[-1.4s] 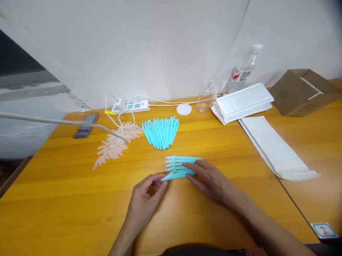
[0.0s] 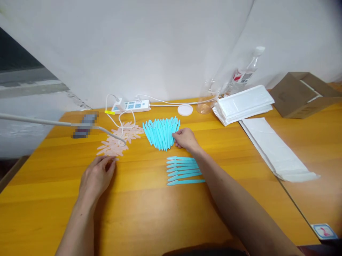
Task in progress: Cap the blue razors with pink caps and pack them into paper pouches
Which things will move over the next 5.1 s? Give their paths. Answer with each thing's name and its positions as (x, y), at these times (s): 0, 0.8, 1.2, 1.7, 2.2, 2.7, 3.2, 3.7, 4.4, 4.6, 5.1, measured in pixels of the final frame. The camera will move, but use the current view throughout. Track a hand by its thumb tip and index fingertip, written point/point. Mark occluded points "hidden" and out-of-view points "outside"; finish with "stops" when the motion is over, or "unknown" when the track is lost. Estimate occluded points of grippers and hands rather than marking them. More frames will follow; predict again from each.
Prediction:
blue razor: (176, 131) (186, 160) (185, 164) (187, 170) (191, 190) (188, 189) (191, 187) stops
blue razor: hidden hidden hidden hidden hidden hidden hidden (178, 131) (182, 125) (191, 142) (186, 154)
pink razor cap: hidden (151, 163) (165, 170) (165, 174) (176, 191) (173, 189) stops
left hand: (114, 162)/(115, 158) (145, 166)/(144, 163) (161, 168)/(160, 166) (158, 174)/(157, 172) (170, 191)/(170, 190) (164, 190)/(166, 186) (114, 164)/(115, 157) (111, 162)/(109, 159) (103, 164)/(106, 159) (110, 163)/(111, 162) (121, 163)/(121, 162)
right hand: (173, 136)/(175, 140) (193, 160)/(192, 165) (193, 163)/(191, 169) (195, 170)/(195, 176) (196, 190)/(193, 188) (199, 183)/(195, 184) (182, 142)/(184, 142) (180, 137)/(183, 140) (184, 135)/(185, 134) (194, 146)/(193, 144) (191, 158)/(190, 156)

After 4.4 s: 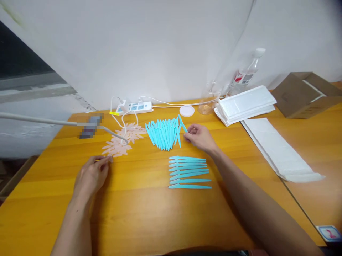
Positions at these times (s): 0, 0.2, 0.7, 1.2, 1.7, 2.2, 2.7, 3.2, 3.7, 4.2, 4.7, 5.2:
blue razor: (183, 126) (193, 142) (188, 154) (186, 159) (187, 160) (189, 194) (190, 186) stops
blue razor: hidden hidden hidden hidden hidden hidden hidden hidden (179, 133) (195, 137) (181, 156) (181, 159)
pink razor cap: hidden hidden (124, 159) (165, 162) (169, 163) (176, 194) (176, 188) stops
pink razor cap: hidden hidden hidden hidden hidden hidden hidden hidden (106, 161) (133, 169) (162, 159) (165, 162)
left hand: (107, 163)/(110, 158) (114, 163)/(115, 161) (125, 163)/(124, 162) (162, 169)/(164, 166) (163, 170)/(167, 166) (170, 199)/(177, 194) (171, 192)/(175, 188) (157, 184)/(158, 174) (106, 166)/(103, 165) (133, 168)/(133, 165) (159, 162)/(158, 160) (159, 165)/(159, 164)
right hand: (186, 135)/(186, 135) (195, 146)/(194, 144) (193, 157)/(191, 156) (191, 161)/(190, 160) (192, 162)/(190, 161) (194, 196)/(192, 197) (199, 188)/(197, 190) (200, 183)/(199, 176) (179, 135)/(181, 138) (197, 143)/(194, 144) (186, 158)/(183, 152) (186, 162)/(183, 156)

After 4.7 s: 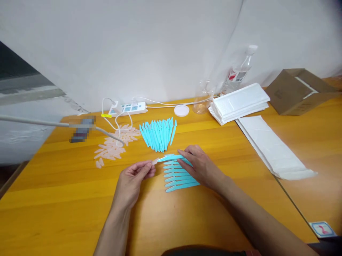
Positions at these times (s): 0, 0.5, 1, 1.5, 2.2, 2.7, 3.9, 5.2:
blue razor: (175, 157) (175, 161) (176, 163) (183, 189) (184, 191) (187, 190) stops
pink razor cap: (155, 162) (159, 164) (152, 169) (171, 191) (174, 194) (171, 195) stops
white paper pouch: (272, 147) (272, 147) (272, 147) (272, 147) (272, 147) (272, 147) (272, 147) (284, 144)
left hand: (152, 165)/(151, 163) (152, 168)/(152, 167) (149, 173)/(149, 172) (167, 195)/(169, 192) (166, 196)/(165, 183) (165, 182)/(166, 165) (159, 179)/(162, 165) (207, 202)/(204, 177)
right hand: (180, 160)/(177, 153) (179, 164)/(176, 158) (182, 167)/(178, 161) (189, 192)/(184, 183) (191, 193)/(189, 191) (196, 177)/(191, 167) (198, 183)/(190, 173) (273, 156)/(280, 165)

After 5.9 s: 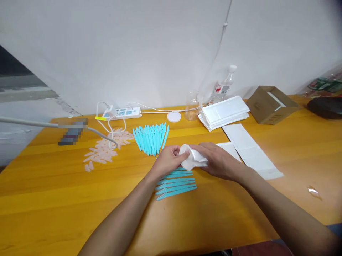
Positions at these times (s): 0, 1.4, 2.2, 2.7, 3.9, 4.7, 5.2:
blue razor: hidden hidden (181, 162) (174, 142) hidden hidden hidden
blue razor: (175, 166) (175, 166) (175, 166) (175, 166) (179, 166) (182, 148) hidden
white paper pouch: (210, 154) (209, 149) (212, 148) (210, 148) (209, 148) stops
left hand: (189, 152)/(188, 155) (183, 153)/(185, 148) (178, 161)/(180, 163) (172, 139)/(170, 141) (180, 165)/(183, 168) (184, 149)/(185, 148) (180, 167)/(182, 170)
right hand: (198, 162)/(188, 148) (190, 156)/(184, 139) (196, 156)/(190, 136) (195, 156)/(189, 136) (192, 161)/(187, 137) stops

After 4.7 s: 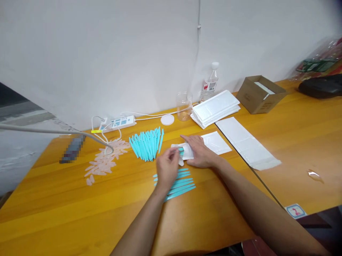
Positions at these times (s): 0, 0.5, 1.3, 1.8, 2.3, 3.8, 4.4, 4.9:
blue razor: (176, 178) (176, 178) (176, 178) (176, 178) (176, 178) (175, 171) (159, 156) (178, 156)
blue razor: (181, 170) (179, 169) (181, 156) hidden hidden hidden hidden hidden
blue razor: (180, 173) (180, 173) (180, 173) (178, 168) (182, 156) hidden hidden hidden
pink razor cap: hidden hidden hidden (161, 184) hidden hidden (144, 154) hidden
left hand: (178, 151)/(179, 150) (176, 169)/(179, 172) (183, 157)/(185, 158) (171, 169)/(173, 167) (177, 154)/(179, 157) (181, 171)/(183, 169) (149, 155)/(144, 149) (179, 162)/(181, 159)
right hand: (188, 159)/(180, 137) (187, 161)/(180, 138) (183, 161)/(178, 138) (184, 161)/(177, 138) (181, 160)/(177, 138) stops

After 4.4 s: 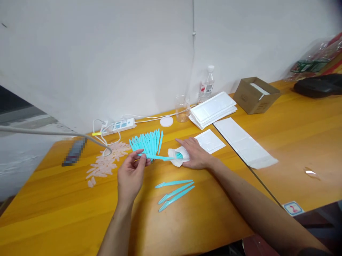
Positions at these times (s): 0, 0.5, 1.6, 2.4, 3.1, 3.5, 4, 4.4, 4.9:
blue razor: (157, 157) (176, 157) hidden hidden hidden hidden hidden hidden hidden
blue razor: (174, 183) (174, 183) (175, 155) hidden hidden hidden hidden hidden hidden
blue razor: (176, 192) (176, 192) (176, 192) (178, 184) (152, 173) (153, 161) (171, 161) hidden hidden
blue razor: (177, 198) (177, 198) (177, 198) (177, 198) (177, 198) (177, 198) (177, 198) (176, 192) (163, 156)
pink razor cap: (162, 200) (162, 200) (162, 200) hidden hidden (139, 153) hidden hidden hidden
pink razor cap: (163, 207) (163, 207) (163, 207) (163, 207) (163, 207) (163, 207) (163, 207) (159, 183) (154, 157)
left hand: (148, 156)/(143, 150) (177, 163)/(180, 160) (169, 155)/(172, 160) (176, 184)/(180, 183) (150, 178)/(151, 182) (152, 159)/(141, 149) (178, 163)/(181, 162) (174, 194)/(177, 195) (161, 157)/(160, 157)

